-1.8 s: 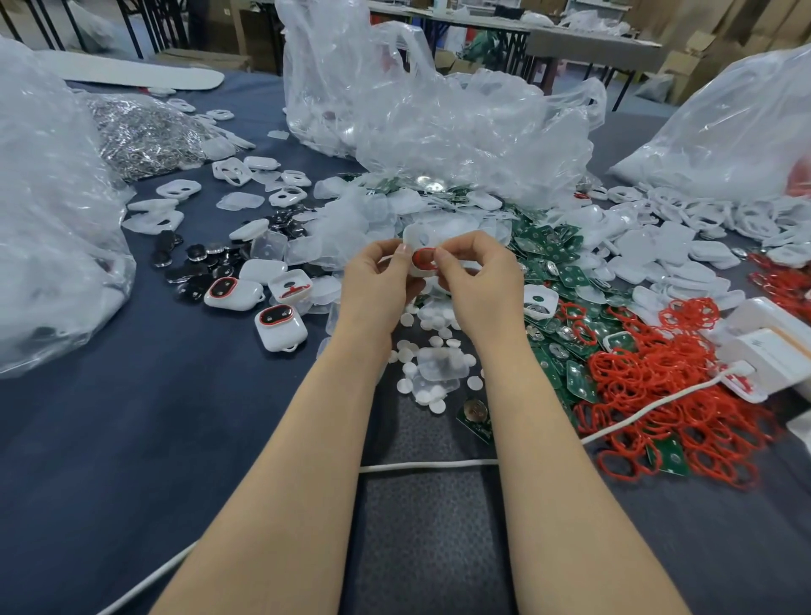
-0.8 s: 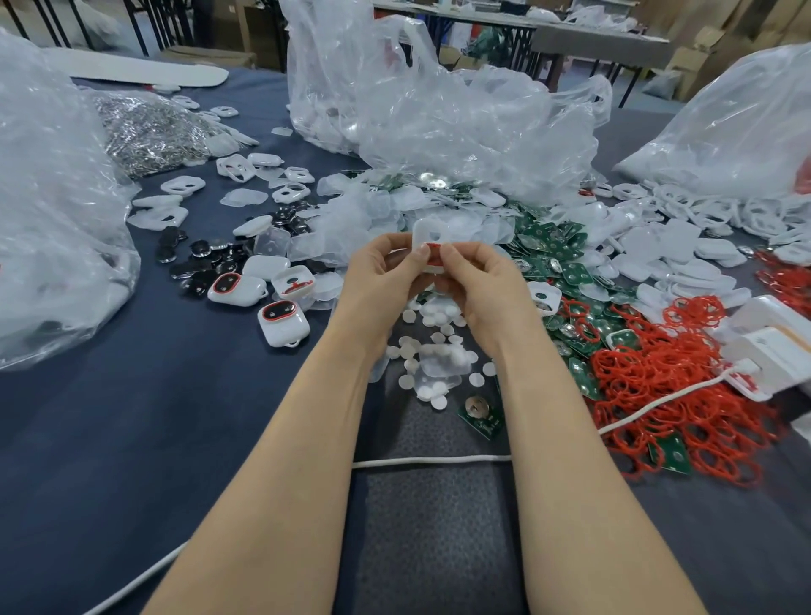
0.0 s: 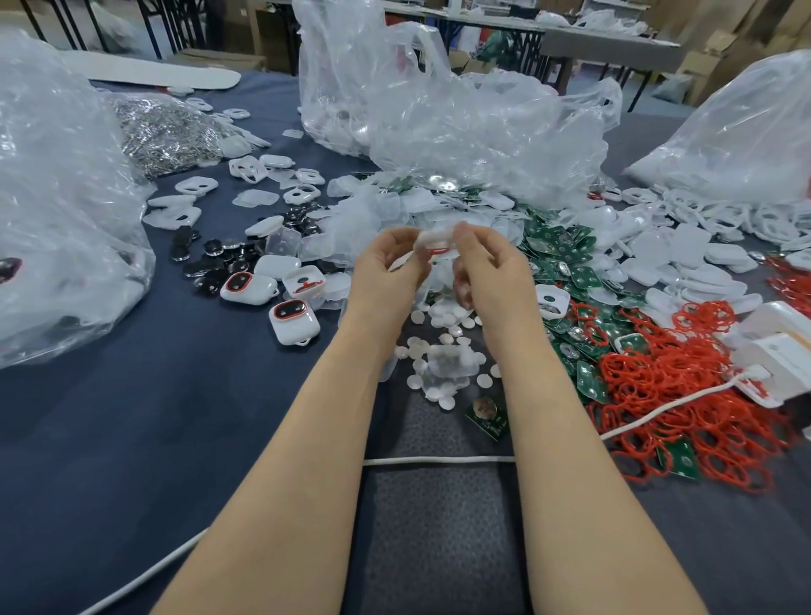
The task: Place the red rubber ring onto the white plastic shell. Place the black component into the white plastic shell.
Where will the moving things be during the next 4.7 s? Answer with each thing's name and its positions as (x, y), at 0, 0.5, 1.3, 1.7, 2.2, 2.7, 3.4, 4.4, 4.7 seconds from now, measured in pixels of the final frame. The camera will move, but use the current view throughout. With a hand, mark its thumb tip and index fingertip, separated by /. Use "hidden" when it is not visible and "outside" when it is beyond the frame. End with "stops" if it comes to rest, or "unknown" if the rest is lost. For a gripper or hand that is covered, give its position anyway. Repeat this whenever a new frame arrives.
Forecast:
white plastic shell: (437, 245) (314, 222) (126, 202) (270, 209) (421, 248) (428, 243) (415, 253) (428, 259) (427, 259)
red rubber ring: (438, 250) (310, 218) (120, 194) (270, 201) (420, 241) hidden hidden hidden hidden
black oval component: hidden hidden hidden (347, 218) (445, 241) (434, 244) (419, 249) (427, 254) (424, 256)
left hand: (427, 249)/(433, 240) (310, 217)/(324, 217) (125, 203)/(124, 184) (270, 205)/(272, 193) (415, 241)/(421, 225) (422, 239)/(434, 225) (408, 243)/(416, 236) (431, 266)/(438, 246) (419, 256)/(430, 245)
right hand: (456, 225)/(444, 238) (348, 208)/(345, 185) (187, 288)/(195, 261) (354, 212)/(344, 207) (449, 236)/(457, 237) (436, 234)/(448, 238) (433, 238)/(437, 241) (438, 251)/(444, 252) (437, 248)/(440, 250)

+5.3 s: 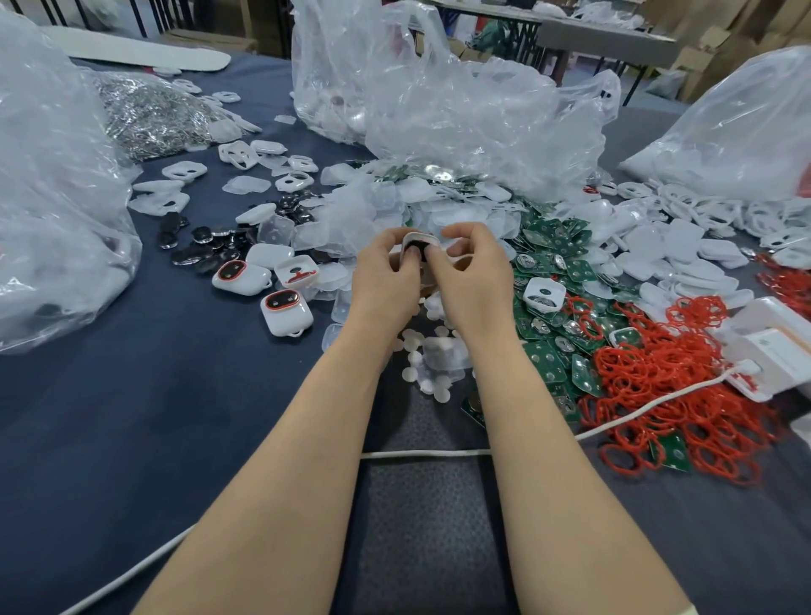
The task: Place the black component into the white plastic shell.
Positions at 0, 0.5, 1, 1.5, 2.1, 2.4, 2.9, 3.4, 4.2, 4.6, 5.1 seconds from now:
white plastic shell: (419, 251) (429, 249) (423, 239) (435, 256) (430, 246) (429, 249) (429, 245) (432, 239) (374, 230) (397, 231) (413, 237)
red rubber ring: hidden hidden hidden (445, 251) (431, 233) (429, 236) (429, 234) (437, 230) hidden hidden hidden
black oval component: (417, 247) (425, 244) (435, 247) (445, 251) (431, 233) (429, 236) (429, 234) (437, 230) (382, 235) (405, 242) (401, 242)
left hand: (413, 249)/(428, 236) (420, 252)/(441, 236) (405, 249)/(439, 213) (422, 239)/(424, 238) (417, 235)/(423, 232) (418, 241)/(428, 238) (417, 236)/(430, 234) (419, 221)/(427, 225) (374, 231)/(384, 233) (396, 238)/(398, 231) (408, 240)/(419, 221)
right hand: (430, 241)/(438, 234) (436, 241)/(436, 242) (433, 231)/(419, 225) (446, 232)/(438, 227) (444, 235)/(436, 227) (444, 235)/(434, 225) (443, 234)/(435, 223) (447, 225)/(446, 223) (413, 279)/(420, 279) (425, 271)/(425, 270) (452, 240)/(460, 236)

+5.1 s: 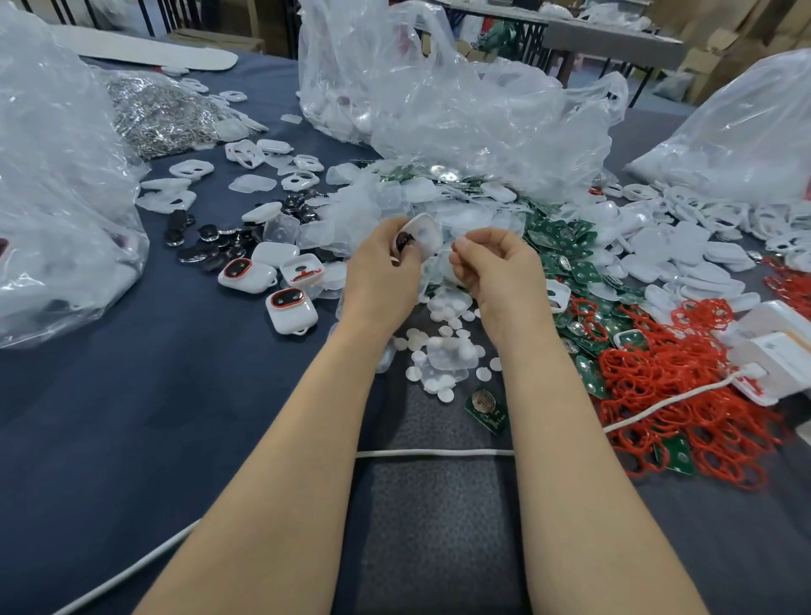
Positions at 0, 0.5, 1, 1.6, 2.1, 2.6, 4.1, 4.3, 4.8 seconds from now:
white plastic shell: (418, 237) (379, 226) (405, 252) (350, 231) (346, 227) (352, 232) (388, 240) (390, 241) (395, 238)
black oval component: (405, 242) (375, 217) (402, 243) (347, 223) (343, 220) (348, 224) (387, 231) (387, 234) (393, 230)
left hand: (413, 239)/(424, 221) (372, 213)/(375, 216) (396, 238)/(398, 232) (349, 220)/(341, 218) (347, 219)/(337, 217) (352, 220)/(342, 218) (382, 233)/(381, 225) (384, 248)/(381, 227) (384, 234)/(394, 225)
right hand: (457, 241)/(465, 236) (465, 262)/(451, 254) (437, 274)/(420, 255) (490, 251)/(475, 240) (409, 291)/(400, 267) (494, 235)/(502, 227) (418, 293)/(415, 281) (419, 284)/(419, 282) (445, 257)/(436, 260)

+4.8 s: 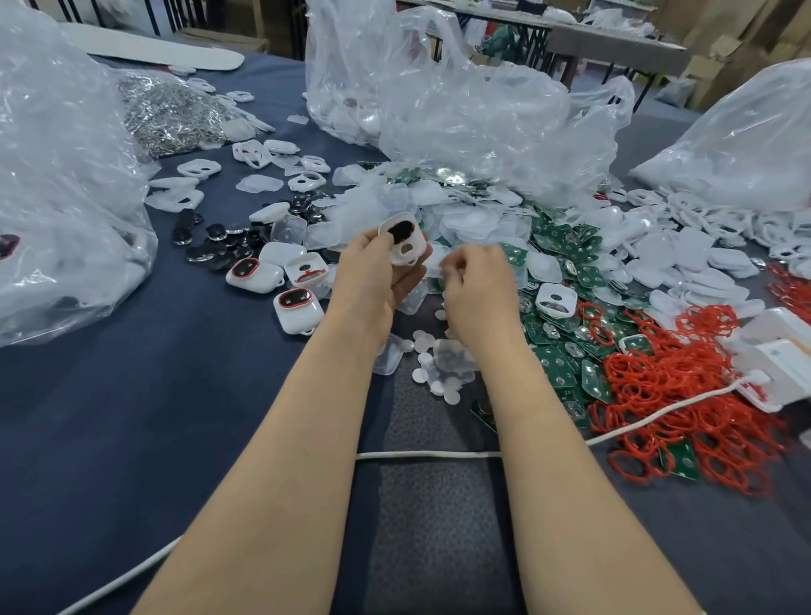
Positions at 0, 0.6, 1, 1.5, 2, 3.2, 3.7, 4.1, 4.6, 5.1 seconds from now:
white plastic shell: (403, 240) (413, 237) (421, 232) (412, 237) (413, 232) (444, 236) (412, 235) (372, 224) (410, 241) (432, 268)
red rubber ring: (400, 232) hidden hidden hidden hidden (443, 226) (409, 225) (370, 218) hidden hidden
black oval component: (400, 232) (412, 228) (421, 223) (407, 229) (411, 223) (443, 226) (409, 225) (370, 218) (409, 234) (428, 257)
small white round button: hidden (441, 243) (437, 241) (460, 223) (450, 233) (447, 250) hidden hidden hidden hidden
left hand: (391, 236)/(402, 227) (406, 231)/(406, 224) (418, 229)/(418, 224) (407, 238)/(402, 231) (411, 231)/(406, 225) (429, 233)/(440, 228) (407, 237)/(410, 233) (370, 226)/(366, 219) (406, 239)/(407, 222) (416, 251)/(437, 254)
right hand: (452, 260)/(443, 262) (443, 240)/(442, 235) (443, 239)/(439, 238) (458, 227)/(462, 222) (446, 236)/(449, 225) (440, 248)/(456, 242) (436, 245)/(442, 231) (408, 290)/(429, 275) (464, 252)/(461, 247) (470, 243)/(461, 233)

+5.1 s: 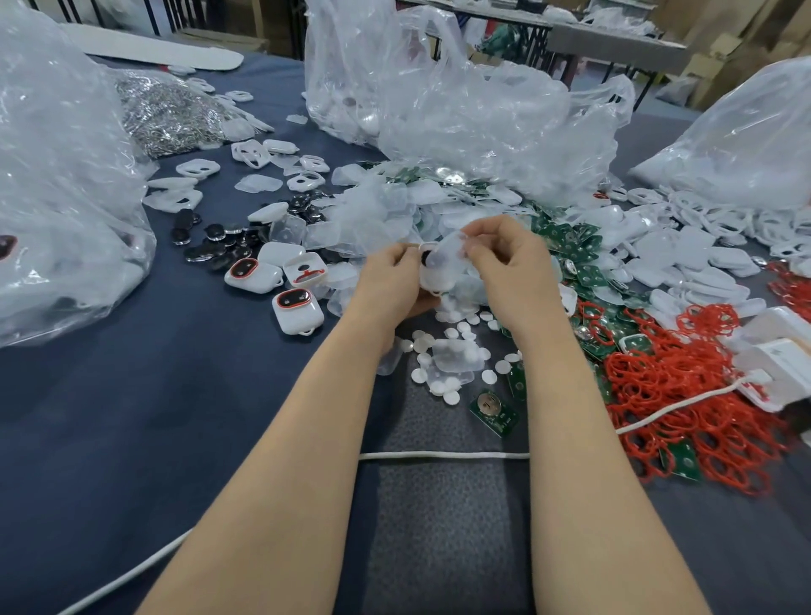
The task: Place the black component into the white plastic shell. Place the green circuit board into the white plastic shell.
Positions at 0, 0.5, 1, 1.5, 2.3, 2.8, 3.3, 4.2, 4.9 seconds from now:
translucent plastic insert: (446, 262) (441, 270) (441, 263) (434, 263) (425, 268) (430, 264) (433, 268) hidden hidden
green circuit board: hidden hidden hidden hidden (507, 260) (477, 236) (453, 261) (441, 271) (441, 261)
left hand: (415, 251)/(436, 253) (426, 253)/(446, 254) (445, 260)/(444, 248) (438, 267)/(435, 249) (430, 260)/(424, 246) (419, 263)/(422, 251) (419, 247)/(440, 252) (428, 249)/(447, 254) (443, 266)/(445, 245)
right hand: (469, 242)/(460, 232) (452, 246)/(441, 246) (445, 245)/(454, 250) (452, 246)/(442, 243) (504, 261)/(508, 242) (481, 244)/(489, 234) (469, 244)/(460, 238) (451, 251)/(444, 248) (454, 245)/(446, 243)

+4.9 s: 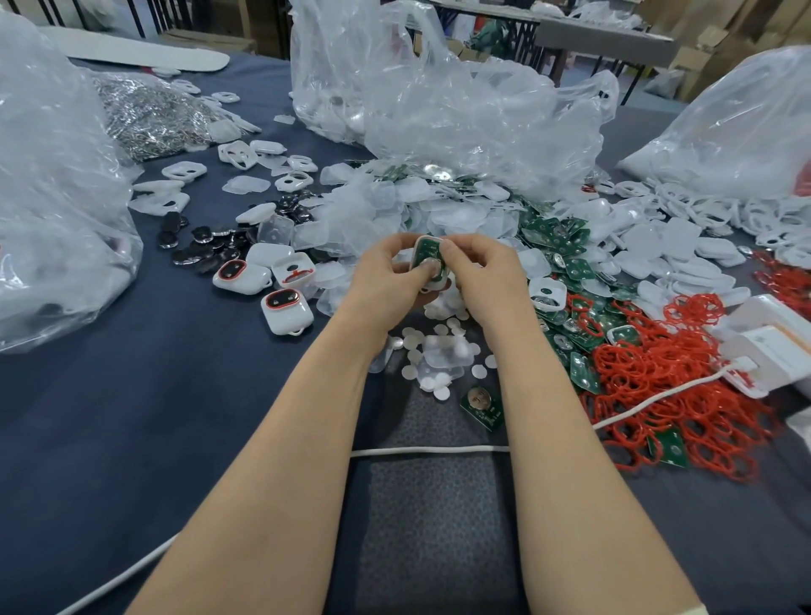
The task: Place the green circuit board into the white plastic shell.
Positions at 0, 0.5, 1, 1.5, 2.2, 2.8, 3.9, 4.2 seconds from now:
white plastic shell: (430, 261) (430, 261) (440, 253) (560, 215) (542, 196) (542, 200) (405, 262) (413, 264)
green circuit board: (428, 257) (428, 258) (438, 251) (560, 211) (543, 193) (541, 197) (405, 259) (410, 260)
white plastic back cover: hidden hidden hidden hidden (595, 207) (593, 210) (452, 227) (431, 249)
left hand: (431, 263)/(432, 242) (431, 262)/(429, 242) (441, 254)/(440, 231) (565, 217)/(561, 202) (551, 193)/(537, 189) (546, 199)/(537, 195) (382, 234)/(406, 245) (387, 233)/(415, 249)
right hand: (442, 241)/(434, 239) (443, 241)/(434, 238) (469, 225)/(454, 226) (619, 248)/(610, 224) (611, 217)/(611, 213) (593, 225)/(608, 206) (473, 223)/(470, 211) (446, 238)/(446, 231)

